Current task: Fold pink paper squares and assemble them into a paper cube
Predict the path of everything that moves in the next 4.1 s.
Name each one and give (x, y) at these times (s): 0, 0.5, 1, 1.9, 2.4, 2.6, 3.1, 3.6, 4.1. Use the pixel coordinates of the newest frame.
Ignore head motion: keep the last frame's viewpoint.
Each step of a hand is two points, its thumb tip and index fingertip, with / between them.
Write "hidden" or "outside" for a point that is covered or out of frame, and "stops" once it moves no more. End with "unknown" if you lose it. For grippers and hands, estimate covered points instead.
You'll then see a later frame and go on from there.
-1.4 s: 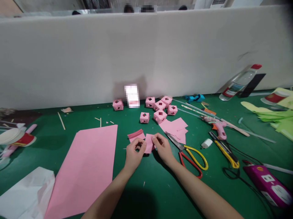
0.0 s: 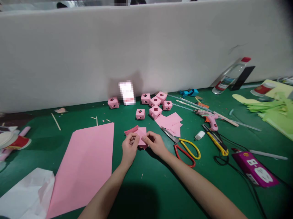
pink paper square: (142, 136) (139, 139) (138, 137) (142, 140) (142, 140) (144, 139) (146, 138) (148, 137) (150, 136)
left hand: (140, 136)/(139, 138) (138, 135)/(139, 139) (141, 135)/(141, 137) (140, 135)/(140, 139) (140, 135)/(137, 142) (139, 134)/(136, 142) (143, 136)/(143, 138) (141, 139)/(142, 143) (129, 133)/(131, 133)
right hand: (143, 136)/(147, 143) (140, 139)/(144, 145) (142, 138)/(144, 143) (146, 134)/(146, 138) (147, 133)/(148, 136) (150, 130)/(152, 133) (149, 132)/(148, 135) (153, 129)/(153, 132) (151, 134)/(146, 129)

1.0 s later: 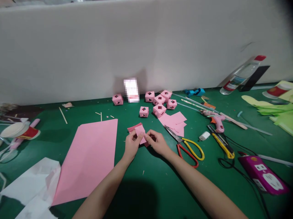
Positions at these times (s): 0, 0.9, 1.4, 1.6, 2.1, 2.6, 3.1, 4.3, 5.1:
pink paper square: (141, 134) (144, 137) (145, 137) (147, 136) (148, 135) (151, 134) (152, 134) (160, 131) (160, 131)
pink paper square: (133, 128) (133, 128) (133, 128) (133, 128) (133, 128) (133, 128) (133, 128) (139, 131) (140, 128)
left hand: (144, 132)/(143, 135) (143, 132)/(142, 136) (142, 132)/(139, 139) (141, 132)/(139, 139) (145, 133)/(145, 135) (143, 136)/(144, 140) (131, 130)/(133, 130) (131, 133)/(130, 127) (140, 133)/(140, 132)
right hand: (144, 135)/(146, 141) (148, 132)/(149, 135) (149, 131)/(151, 133) (153, 128)/(154, 131) (151, 130)/(151, 133) (156, 127)/(155, 130) (153, 132)/(149, 126) (148, 135)/(146, 133) (143, 144)/(139, 133)

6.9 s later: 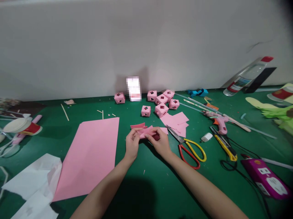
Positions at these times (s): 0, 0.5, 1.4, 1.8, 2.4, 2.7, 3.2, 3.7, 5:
left hand: (140, 133)/(143, 131) (147, 134)/(147, 133) (149, 135)/(146, 130) (150, 135)/(147, 130) (150, 137)/(147, 131) (151, 137)/(148, 131) (151, 137)/(149, 131) (150, 136)/(147, 131) (148, 133)/(143, 128)

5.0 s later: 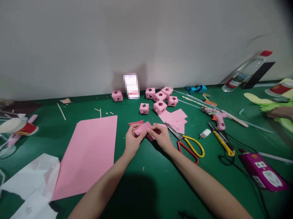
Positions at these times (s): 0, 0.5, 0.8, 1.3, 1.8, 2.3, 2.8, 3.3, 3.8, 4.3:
pink paper square: (143, 128) (143, 127) (142, 128) (144, 128) (147, 130) (145, 132) (144, 133) (145, 134) (147, 136) (148, 136)
left hand: (147, 131)/(141, 126) (146, 129)/(141, 124) (142, 128)/(134, 123) (141, 127)/(136, 124) (145, 129)/(141, 126) (144, 129)/(143, 128) (143, 129)/(142, 130) (143, 129)/(143, 131) (147, 130)/(145, 132) (146, 129)/(146, 130)
right hand: (147, 129)/(149, 132) (151, 126)/(150, 130) (148, 129)/(149, 133) (143, 136)/(146, 140) (148, 128)/(149, 132) (146, 130)/(147, 134) (145, 131)/(147, 135) (145, 132)/(147, 135) (149, 128)/(149, 131) (149, 128)/(150, 131)

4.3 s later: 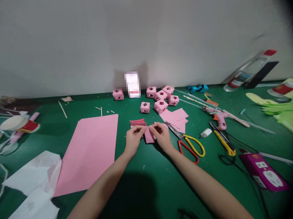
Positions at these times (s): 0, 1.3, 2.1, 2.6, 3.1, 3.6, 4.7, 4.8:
pink paper square: (149, 135) (152, 134) (154, 129) (156, 127) (156, 130) (155, 130) (158, 131) (158, 131)
left hand: (147, 128)/(147, 129) (149, 132)/(149, 135) (150, 133)/(150, 136) (152, 135)/(151, 138) (153, 135)/(152, 139) (153, 134)/(152, 138) (156, 138)/(155, 142) (154, 137)/(152, 142)
right hand: (150, 126)/(151, 130) (149, 130)/(149, 130) (150, 130)/(151, 130) (152, 127)/(153, 128) (152, 127)/(153, 128) (153, 125)/(154, 118) (160, 123)/(159, 114) (159, 123)/(158, 114)

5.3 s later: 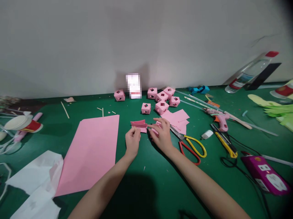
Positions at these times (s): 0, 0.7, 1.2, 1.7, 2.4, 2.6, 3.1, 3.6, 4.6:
pink paper square: (139, 125) (139, 125) (139, 125) (143, 120) (138, 126) (139, 127) (140, 127) (143, 127) (147, 127)
left hand: (139, 128)/(137, 137) (141, 128)/(140, 137) (141, 128)/(140, 137) (142, 128)/(140, 137) (142, 126)/(140, 123) (141, 127)/(138, 123) (141, 127)/(139, 125) (139, 126)/(140, 130) (147, 129)/(144, 124)
right hand: (151, 129)/(147, 126) (148, 129)/(146, 127) (146, 128)/(146, 129) (153, 126)/(153, 126) (147, 136)/(147, 136) (149, 133)/(150, 134) (149, 134)/(142, 129) (147, 132)/(145, 129) (149, 128)/(152, 120)

